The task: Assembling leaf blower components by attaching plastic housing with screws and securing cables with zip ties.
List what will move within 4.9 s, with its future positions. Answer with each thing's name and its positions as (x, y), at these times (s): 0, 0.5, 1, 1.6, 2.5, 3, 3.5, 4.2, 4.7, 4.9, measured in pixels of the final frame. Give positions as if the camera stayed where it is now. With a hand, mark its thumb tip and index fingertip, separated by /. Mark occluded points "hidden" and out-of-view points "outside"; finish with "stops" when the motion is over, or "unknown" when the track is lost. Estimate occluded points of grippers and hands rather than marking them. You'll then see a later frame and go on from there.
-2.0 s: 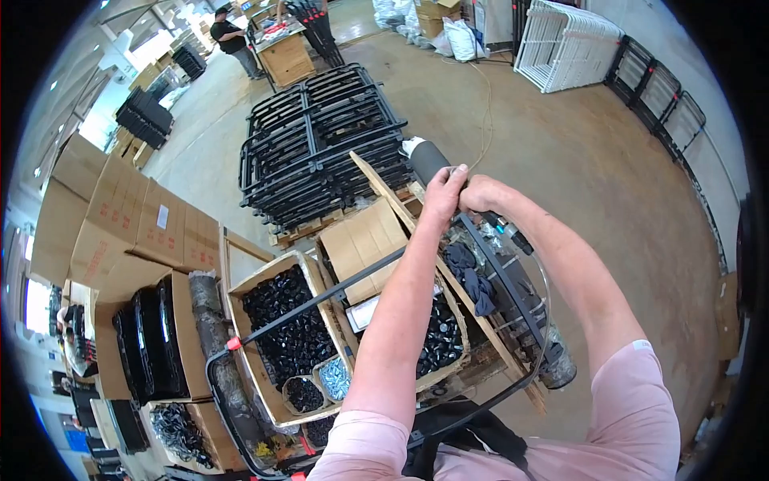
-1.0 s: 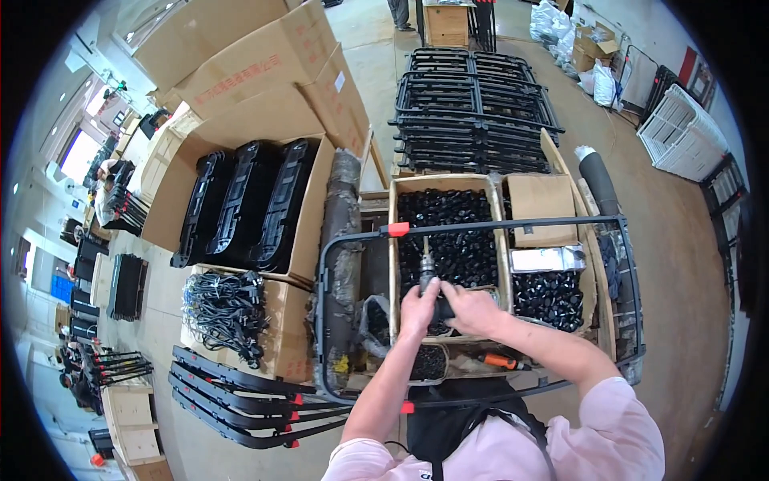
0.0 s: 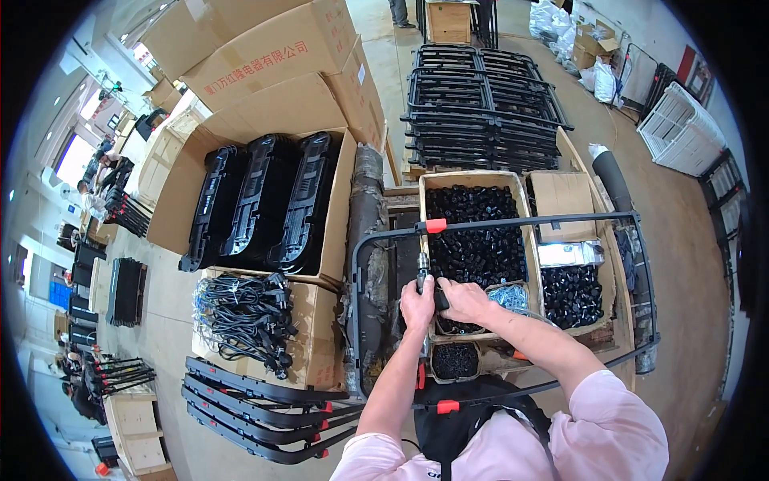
black pneumatic drill: (427, 281) (425, 278) (425, 271) (426, 272) (439, 280) (438, 274) (438, 270) (446, 263) stops
left hand: (429, 278)/(421, 285) (429, 274)/(417, 278) (431, 266)/(412, 271) (438, 267)/(417, 277) (448, 275)/(429, 284) (448, 270)/(427, 277) (448, 267)/(427, 273) (455, 260)/(436, 269) stops
right hand: (444, 312)/(445, 285) (444, 307)/(444, 281) (442, 301)/(442, 271) (448, 303)/(441, 282) (455, 314)/(460, 287) (456, 309)/(460, 280) (456, 305)/(459, 275) (461, 299)/(456, 271) (461, 304)/(456, 277) (461, 306)/(457, 279)

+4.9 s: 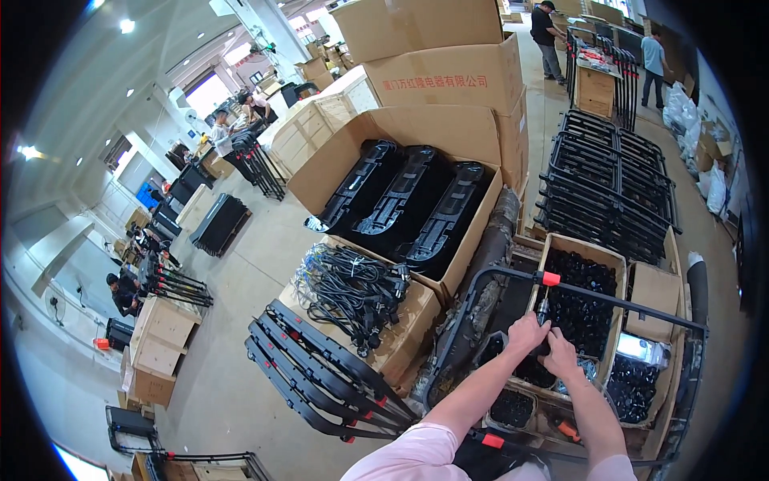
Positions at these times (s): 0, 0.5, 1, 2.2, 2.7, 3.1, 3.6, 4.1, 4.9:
black pneumatic drill: (542, 321) (541, 343) (489, 468) (460, 465) (459, 462) (458, 464) (464, 471) (469, 472) (472, 466)
left hand: (549, 322)/(532, 323) (550, 341)/(529, 344) (498, 461)/(486, 460) (472, 455)/(461, 454) (472, 449)/(462, 448) (468, 454)/(459, 453) (473, 462)/(464, 464) (479, 463)/(470, 463) (484, 457)/(472, 454)
right hand: (540, 360)/(547, 335) (538, 381)/(548, 355) outside/(499, 467) outside/(475, 466) outside/(467, 470) outside/(464, 474) outside/(471, 479) outside/(478, 477) outside/(488, 467)

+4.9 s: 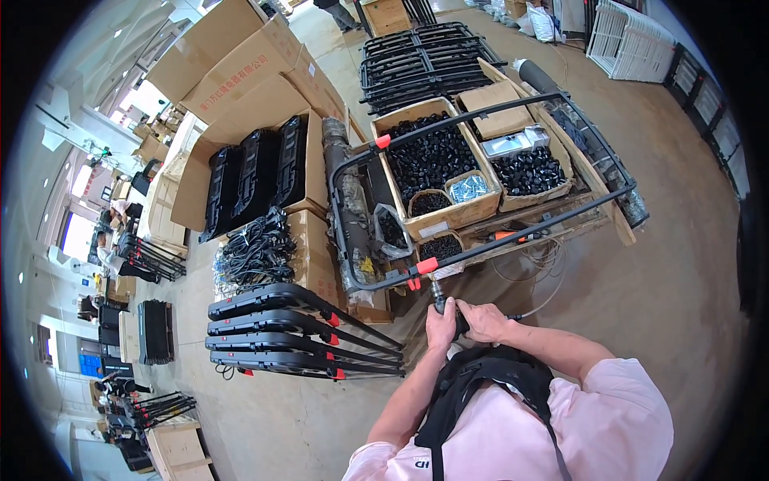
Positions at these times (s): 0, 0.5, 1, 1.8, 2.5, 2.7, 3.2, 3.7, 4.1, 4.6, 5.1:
black pneumatic drill: (442, 307) (443, 307) (447, 312) (570, 221) stops
black round screw knob: hidden hidden hidden hidden (511, 165) (523, 136) (545, 91) (550, 95) stops
black round screw knob: hidden hidden hidden hidden hidden hidden (548, 174) (600, 172) (624, 186) (631, 195) (630, 196)
left hand: (450, 299)/(443, 309) (452, 300)/(446, 310) (454, 309)/(452, 316) (516, 178)/(512, 176) (516, 168)/(514, 167) (530, 137)/(527, 140) (549, 91)/(544, 89) (549, 95)/(553, 91) stops
right hand: (468, 335)/(463, 304) (468, 333)/(462, 316) (474, 338)/(468, 322) (566, 245)/(574, 231) (563, 203)/(564, 203) (532, 189)/(533, 190) (550, 180)/(546, 173) (600, 177)/(596, 168) (623, 191)/(624, 184) (633, 202)/(633, 193) (629, 201)/(632, 196)

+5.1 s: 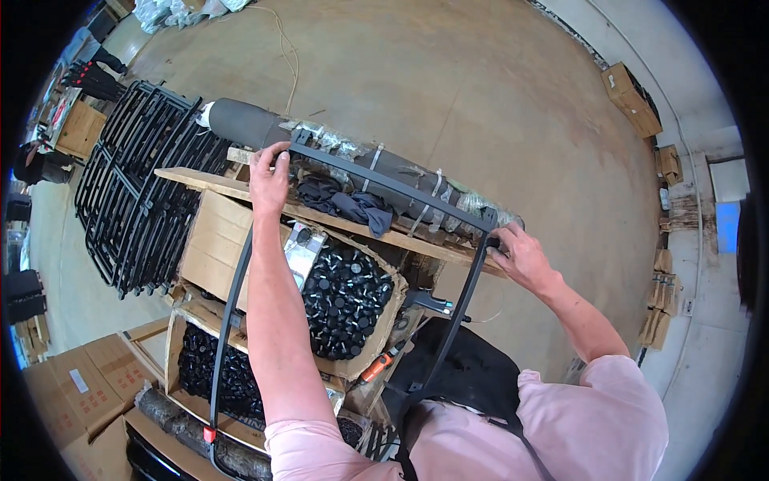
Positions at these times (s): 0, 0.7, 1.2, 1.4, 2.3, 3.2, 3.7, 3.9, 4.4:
left hand: (283, 156)/(284, 144) (279, 156)/(280, 141) (282, 153)/(278, 140) (286, 153)/(282, 143) (288, 154)/(283, 144) (290, 151)/(271, 137) (300, 151)/(270, 140) (298, 149)/(260, 138) (285, 151)/(245, 134)
right hand: (495, 253)/(495, 238) (492, 248)/(501, 239) (486, 237)/(498, 227) (490, 243)/(504, 233) (513, 246)/(512, 240) (511, 244)/(508, 235) (489, 239)/(509, 242) stops

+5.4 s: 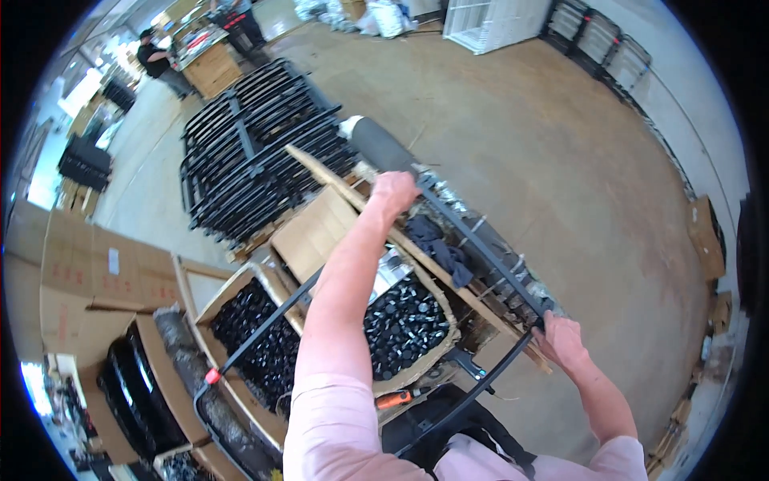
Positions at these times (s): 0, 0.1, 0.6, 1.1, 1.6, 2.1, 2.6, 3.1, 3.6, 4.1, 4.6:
left hand: (424, 193)/(406, 191) (419, 195)/(404, 188) (333, 293)/(326, 288) outside (198, 480)/outside outside outside outside outside outside outside
right hand: (537, 328)/(550, 328) (537, 328)/(548, 324) (543, 310)/(553, 307) (526, 303)/(537, 300) (441, 406)/(453, 396) (363, 446)/(369, 431) outside/(287, 478) outside (211, 379)/(214, 393) (287, 369)/(285, 384) outside

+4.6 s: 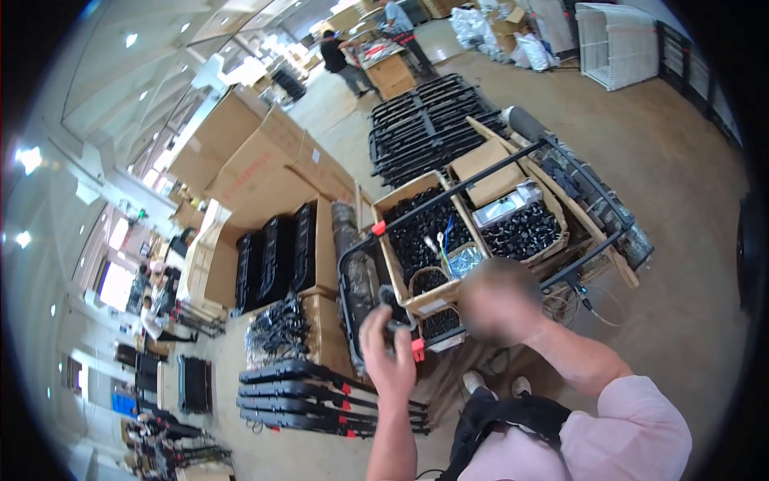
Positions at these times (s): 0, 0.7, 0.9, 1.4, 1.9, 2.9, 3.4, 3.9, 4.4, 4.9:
bundled black power cord: (402, 327) (483, 358) (467, 356) (451, 379) (436, 387) (410, 391) (411, 388) (413, 387) (407, 390) (406, 385)
left hand: (405, 331)/(391, 312) (430, 331)/(457, 334) (441, 344)/(457, 347) (436, 363)/(443, 361) (421, 374)/(429, 373) (401, 370)/(407, 371) (399, 368)/(406, 370) (399, 371)/(410, 372) (412, 398)/(419, 401) (408, 396)/(417, 399)
right hand: (471, 289)/(476, 312) (479, 362)/(488, 362) (468, 361)/(469, 367) (448, 389)/(455, 389) (439, 388)/(445, 397) (405, 383)/(405, 392) (413, 375)/(409, 387) (411, 381)/(412, 388) (400, 378)/(408, 378) (392, 348)/(400, 350)

